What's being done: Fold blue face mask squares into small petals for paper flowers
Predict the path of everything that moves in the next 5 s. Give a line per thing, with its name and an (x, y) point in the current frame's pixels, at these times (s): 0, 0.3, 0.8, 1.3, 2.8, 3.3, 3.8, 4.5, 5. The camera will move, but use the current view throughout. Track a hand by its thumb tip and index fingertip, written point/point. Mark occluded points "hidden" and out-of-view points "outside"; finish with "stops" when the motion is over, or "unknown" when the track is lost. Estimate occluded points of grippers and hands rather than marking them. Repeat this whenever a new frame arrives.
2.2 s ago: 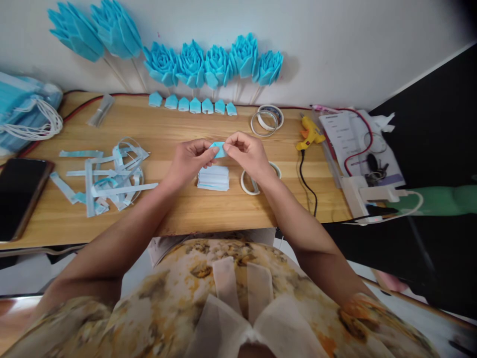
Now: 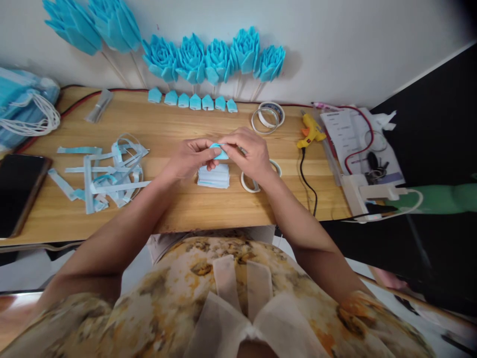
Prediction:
folded blue mask petal: (219, 151) (219, 150) (219, 150) (216, 145) (218, 146) (218, 147) (217, 146) (217, 146) (214, 142)
left hand: (225, 150)/(217, 156) (225, 147)/(217, 154) (224, 143)/(216, 153) (218, 142)/(215, 149) (222, 142)/(217, 153) (219, 141)/(215, 150) (223, 145)/(215, 152) (223, 147)/(215, 155) (216, 141)/(212, 149)
right hand: (221, 146)/(217, 149) (223, 145)/(214, 149) (226, 144)/(213, 147) (224, 138)/(224, 149) (220, 144)/(226, 148) (219, 145)/(224, 148) (222, 140)/(225, 148) (221, 144)/(226, 149) (255, 109)/(256, 124)

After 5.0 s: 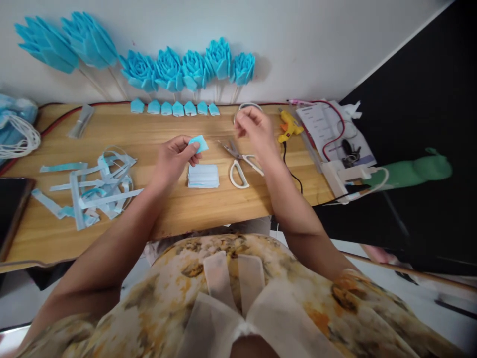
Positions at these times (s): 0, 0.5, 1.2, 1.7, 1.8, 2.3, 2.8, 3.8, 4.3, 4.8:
folded blue mask petal: (199, 144) (196, 141) (201, 146) (204, 152) (205, 152) (205, 153) (202, 150) (206, 149) (204, 145) (199, 142)
left hand: (201, 143)/(198, 151) (199, 139)/(194, 147) (203, 146)/(198, 153) (209, 151)/(201, 157) (209, 152)/(201, 158) (209, 152)/(201, 157) (203, 147)/(201, 152) (210, 154)/(204, 157) (207, 150)/(203, 157) (201, 145)/(199, 153)
right hand: (233, 110)/(236, 124) (232, 146)/(230, 145) (235, 137)/(233, 141) (213, 148)/(206, 147) (213, 149)/(205, 147) (211, 151)/(205, 152) (214, 154)/(203, 150) (212, 151)/(206, 138) (219, 141)/(214, 130) (221, 146)/(218, 145)

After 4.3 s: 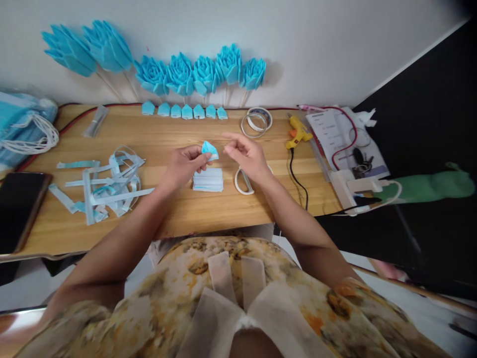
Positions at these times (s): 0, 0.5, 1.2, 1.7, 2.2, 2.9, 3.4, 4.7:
right hand: (225, 147)/(221, 135) (227, 150)/(225, 149) (231, 143)/(228, 145) (225, 155)/(216, 154) (224, 155)/(215, 154) (226, 147)/(219, 133) (220, 154)/(215, 139) (218, 159)/(214, 151)

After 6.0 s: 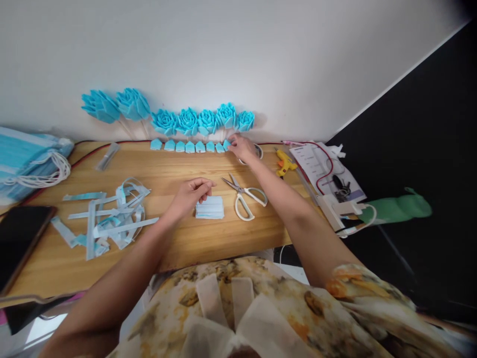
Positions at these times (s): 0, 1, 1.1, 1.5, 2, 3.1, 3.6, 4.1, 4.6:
blue mask square: (210, 205) (210, 205) (210, 205) (210, 205) (210, 205) (210, 207) (211, 187) (213, 183) (211, 194)
left hand: (214, 184)/(213, 188) (214, 184)/(214, 189) (214, 184)/(213, 189) (213, 183)/(213, 188) (199, 172)/(204, 179) (216, 181)/(218, 190) (213, 186)/(211, 178) (209, 179)/(206, 178) (198, 187)/(211, 180)

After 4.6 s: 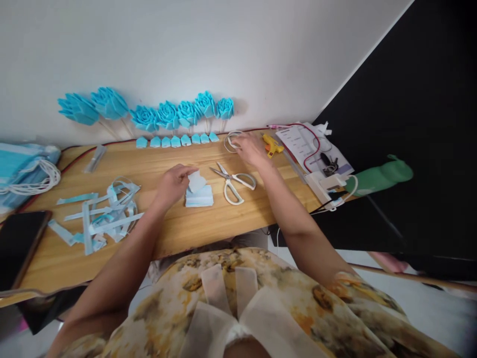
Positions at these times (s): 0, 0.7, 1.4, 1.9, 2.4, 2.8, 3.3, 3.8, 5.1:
blue mask square: (197, 182) (184, 188) stops
thin white tape roll: (235, 142) (202, 167) (196, 161) (203, 168) (202, 171) (202, 171) (198, 163) (193, 159) (200, 161)
white-handled scissors: (232, 182) (232, 182) (232, 182) (232, 182) (232, 182) (232, 182) (232, 182) (230, 182) (212, 187)
left hand: (185, 178)/(197, 170) (186, 168)/(195, 169) (183, 173)/(187, 177) (191, 173)/(195, 179) (193, 174)/(197, 177) (193, 176)/(194, 180) (185, 166)/(186, 180) (184, 165)/(192, 173) (190, 172)/(201, 172)
right hand: (237, 147)/(230, 145) (214, 162)/(211, 164) (203, 154)/(199, 157) (207, 166)/(202, 166) (203, 170)/(197, 170) (202, 172)/(197, 172) (208, 163)/(200, 156) (235, 191)/(232, 177) (218, 189)/(198, 193)

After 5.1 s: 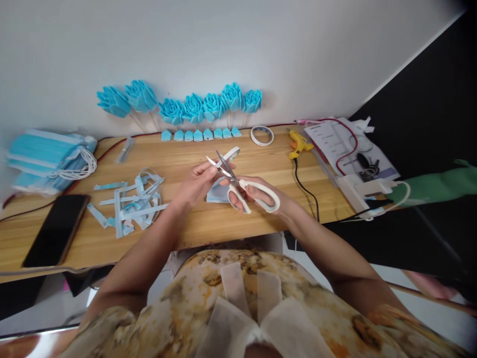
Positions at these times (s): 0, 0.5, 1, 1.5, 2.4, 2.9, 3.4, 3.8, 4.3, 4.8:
thin white tape roll: (227, 157) (230, 158) (225, 156) (226, 161) (234, 164) (229, 158) (228, 163) (233, 165) stops
white-handled scissors: (241, 186) (244, 187) (236, 214) (253, 200) (251, 196) (238, 219) (257, 204) (255, 201) stops
left hand: (218, 168)/(227, 169) (220, 172)/(232, 168) (220, 166)/(222, 170) (216, 166)/(222, 173) (221, 173)/(228, 179) (224, 169)/(226, 174) (218, 167)/(223, 178) (221, 171)/(226, 179) (221, 171)/(223, 184) (226, 174)/(229, 179)
right hand: (247, 188)/(223, 190) (250, 183)/(224, 189) (236, 231)/(216, 211) (259, 207)/(234, 200) (256, 194)/(229, 196) (237, 232)/(221, 213) (267, 209)/(239, 204) (262, 205)/(237, 205) (260, 196)/(234, 203) (258, 195)/(232, 202)

